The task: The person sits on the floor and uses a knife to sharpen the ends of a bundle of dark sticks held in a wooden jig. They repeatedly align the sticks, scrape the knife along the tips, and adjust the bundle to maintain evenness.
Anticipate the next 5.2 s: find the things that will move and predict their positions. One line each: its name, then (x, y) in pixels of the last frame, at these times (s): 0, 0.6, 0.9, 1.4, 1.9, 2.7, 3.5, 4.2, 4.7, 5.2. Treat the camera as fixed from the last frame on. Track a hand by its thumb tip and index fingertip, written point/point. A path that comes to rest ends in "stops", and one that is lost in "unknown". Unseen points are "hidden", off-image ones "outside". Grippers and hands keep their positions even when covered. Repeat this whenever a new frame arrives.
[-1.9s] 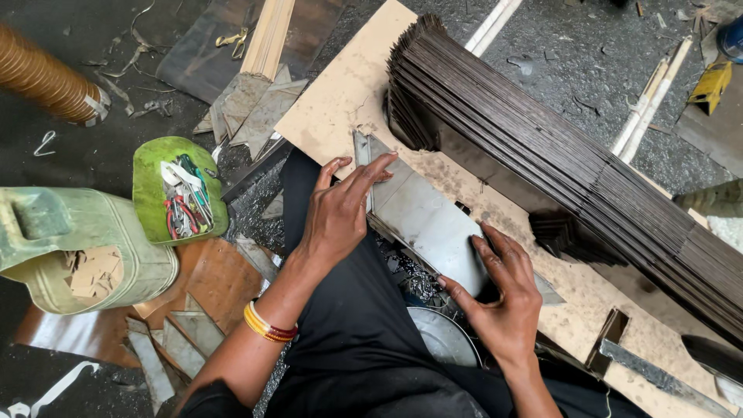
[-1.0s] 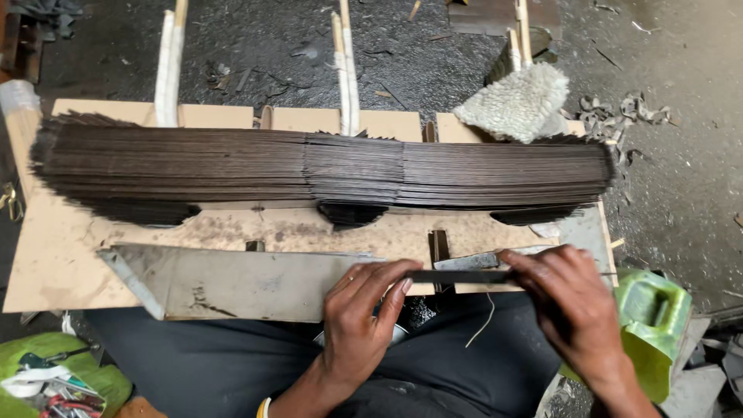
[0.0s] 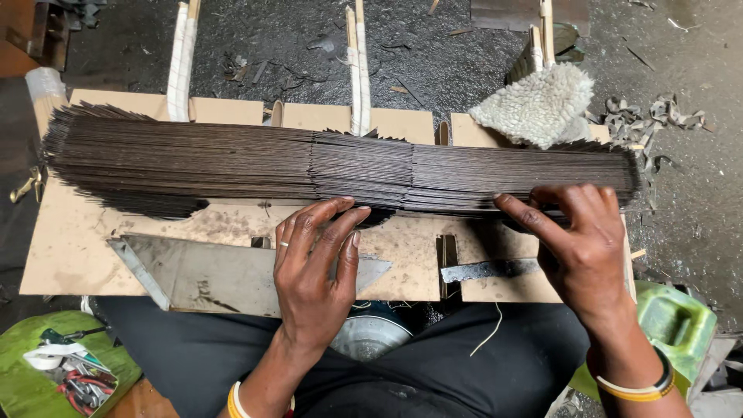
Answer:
grey angle-cut metal sheet: (459, 211) (464, 212) (463, 212) (461, 210) (480, 219) hidden hidden hidden hidden hidden
grey angle-cut metal sheet: (244, 276) (244, 276) (244, 276) (244, 276) (244, 276) (244, 276) (242, 286) (252, 286) (248, 289) (129, 233)
left hand: (352, 235)/(360, 209) (409, 225)/(416, 203) (413, 219)/(415, 202) (416, 221)/(414, 204) (395, 222)/(410, 208) (356, 255)/(370, 220) (267, 325)/(259, 238) (269, 328)/(269, 244) (267, 320)/(265, 241) (130, 328)/(93, 219)
right hand: (548, 219)/(503, 193) (528, 226)/(509, 207) (518, 211)/(506, 202) (519, 227)/(502, 211) (557, 223)/(566, 217) (553, 257)/(541, 239) (338, 317)/(339, 261) (359, 298)/(347, 267) (356, 293)/(339, 264) (406, 278)/(402, 253)

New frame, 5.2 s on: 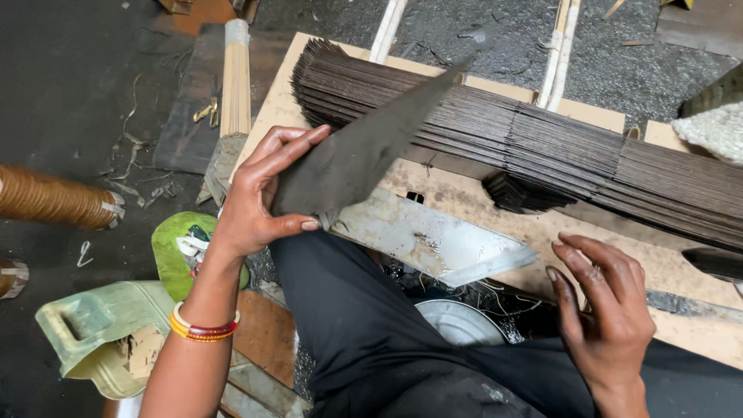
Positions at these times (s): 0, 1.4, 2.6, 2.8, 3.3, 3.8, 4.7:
grey angle-cut metal sheet: (354, 151) (364, 167) (449, 136) (464, 136) (438, 136) (446, 133) (443, 141)
knife with dark wrapped handle: (691, 307) (681, 253) (566, 278) (564, 281) (610, 295) (567, 277) (639, 231)
left hand: (325, 230)/(325, 134) (343, 175)/(342, 143) (428, 156)/(477, 144) (432, 157)/(482, 142) (411, 153)/(445, 122) (417, 150)/(451, 120) (421, 158)/(458, 128)
right hand: (557, 274)/(564, 247) (700, 250)/outside (570, 311)/(590, 309) (564, 307)/(589, 308) (655, 312)/(686, 324) (559, 304)/(573, 311) (646, 232)/(671, 233)

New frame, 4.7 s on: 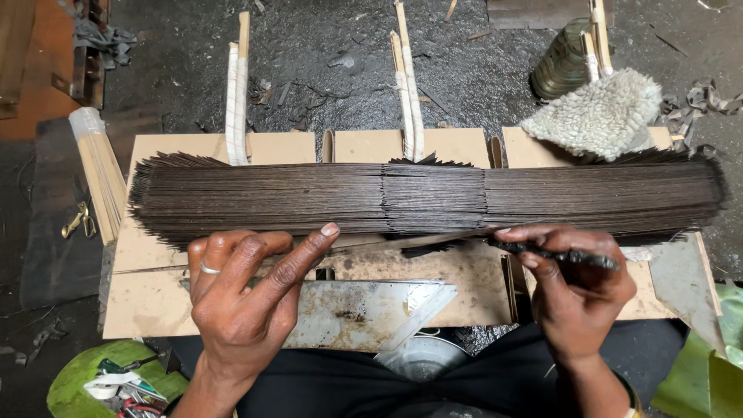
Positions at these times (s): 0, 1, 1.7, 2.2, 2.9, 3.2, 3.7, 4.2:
grey angle-cut metal sheet: (313, 250) (353, 243) (347, 239) (354, 237) (355, 253) (358, 246) (353, 226) (343, 234)
knife with dark wrapped handle: (522, 247) (475, 309) (471, 307) (624, 347) (528, 264) stops
left hand: (305, 254)/(326, 227) (361, 243)/(393, 225) (342, 245)/(375, 216) (343, 244)/(376, 217) (371, 269)/(386, 251) (370, 256)/(389, 238) (308, 230)/(315, 217) (267, 226)/(274, 222)
right hand: (527, 250)/(546, 247) (478, 338)/(487, 333) (477, 341)/(493, 342) (561, 351)/(559, 332) (491, 258)/(487, 250) (489, 254)/(493, 248) (513, 234)/(506, 228) (481, 230)/(479, 225)

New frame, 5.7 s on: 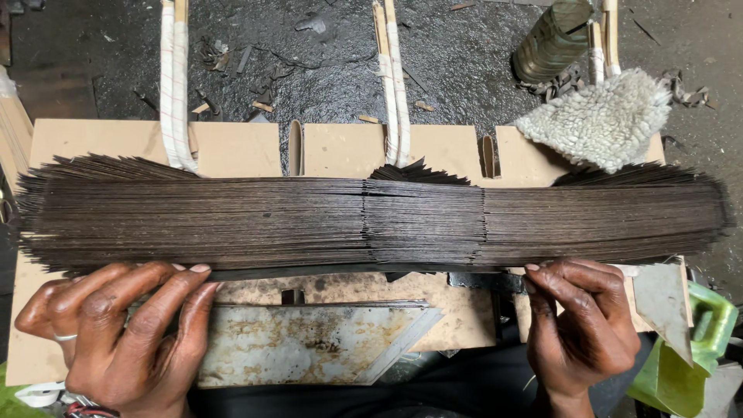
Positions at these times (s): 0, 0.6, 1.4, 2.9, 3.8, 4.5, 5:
grey angle-cut metal sheet: (313, 272) (318, 273) (196, 310) (170, 341) (225, 306) (281, 294) (320, 278)
knife with dark wrapped handle: (517, 282) (517, 282) (510, 305) (558, 300) (555, 297) (492, 355) (473, 344)
left hand: (206, 293)/(195, 281) (288, 285)/(269, 265) (132, 361)/(129, 335) (143, 365)/(123, 352) (194, 334)/(184, 321) (240, 313)/(232, 296) (308, 282)/(303, 275)
right hand: (529, 274)/(541, 271) (512, 283)/(523, 274) (522, 323)/(512, 292) (519, 291)/(526, 282) (520, 287)/(526, 283) (474, 349)/(472, 344) (461, 370)/(463, 356)

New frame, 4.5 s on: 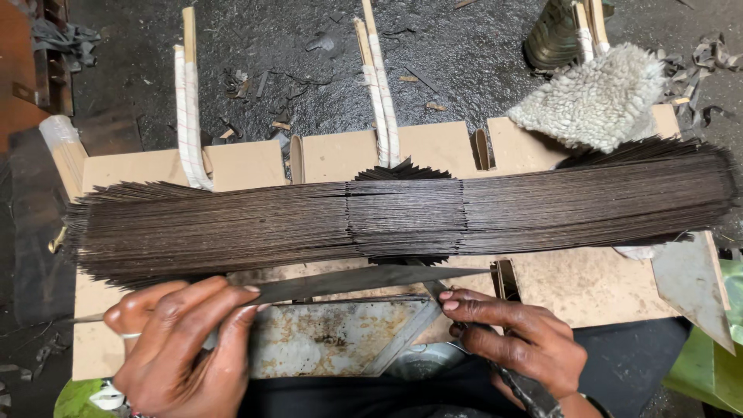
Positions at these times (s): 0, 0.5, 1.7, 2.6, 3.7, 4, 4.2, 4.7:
grey angle-cut metal sheet: (284, 290) (317, 273) (302, 249) (280, 250) (287, 255) stops
knife with dark wrapped handle: (478, 337) (461, 327) (485, 282) stops
left hand: (250, 308)/(241, 293) (307, 278)/(300, 271) (325, 251)/(308, 228) (147, 279)/(127, 271) (148, 285)/(125, 275) (143, 277)/(128, 275) (141, 270)/(130, 274) (140, 278)/(123, 284)
right hand: (469, 335)/(467, 330) (459, 356)/(460, 343) (412, 311)/(405, 268) (337, 262)/(299, 242) (329, 269)/(295, 249) (330, 268)/(296, 248) (330, 268)/(296, 248) (317, 268)/(289, 250)

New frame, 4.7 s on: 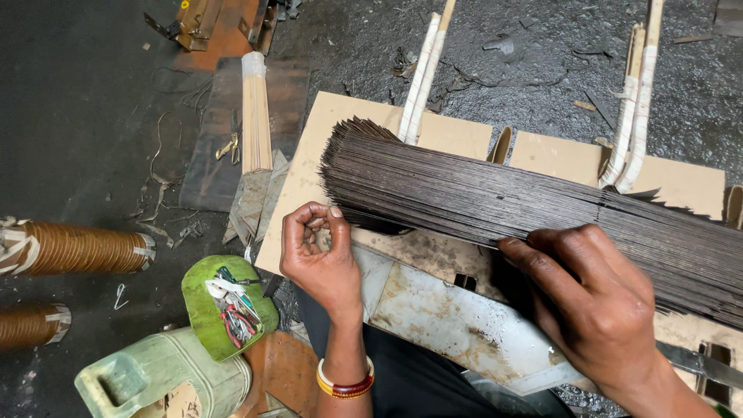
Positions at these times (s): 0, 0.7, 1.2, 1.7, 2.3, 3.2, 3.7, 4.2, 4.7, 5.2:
grey angle-cut metal sheet: (482, 243) (471, 234) (465, 230) (465, 232) (468, 234) (468, 241) (454, 242) (457, 243) (484, 249) (486, 245)
left hand: (335, 209)/(324, 209) (343, 219)/(332, 213) (346, 222)/(336, 212) (345, 219)/(334, 210) (346, 221)/(335, 211) (345, 208)/(336, 205) (410, 237)/(405, 225) (411, 230)/(405, 227) (404, 225)/(411, 224) (411, 221)/(417, 225)
right hand: (522, 268)/(511, 240) (506, 265)/(491, 232) (509, 261)/(486, 228) (511, 268)/(482, 232) (508, 266)/(482, 234) (504, 267)/(480, 235) (472, 270)/(467, 245) (479, 271)/(483, 255) (615, 322)/(631, 286) (616, 313)/(630, 292)

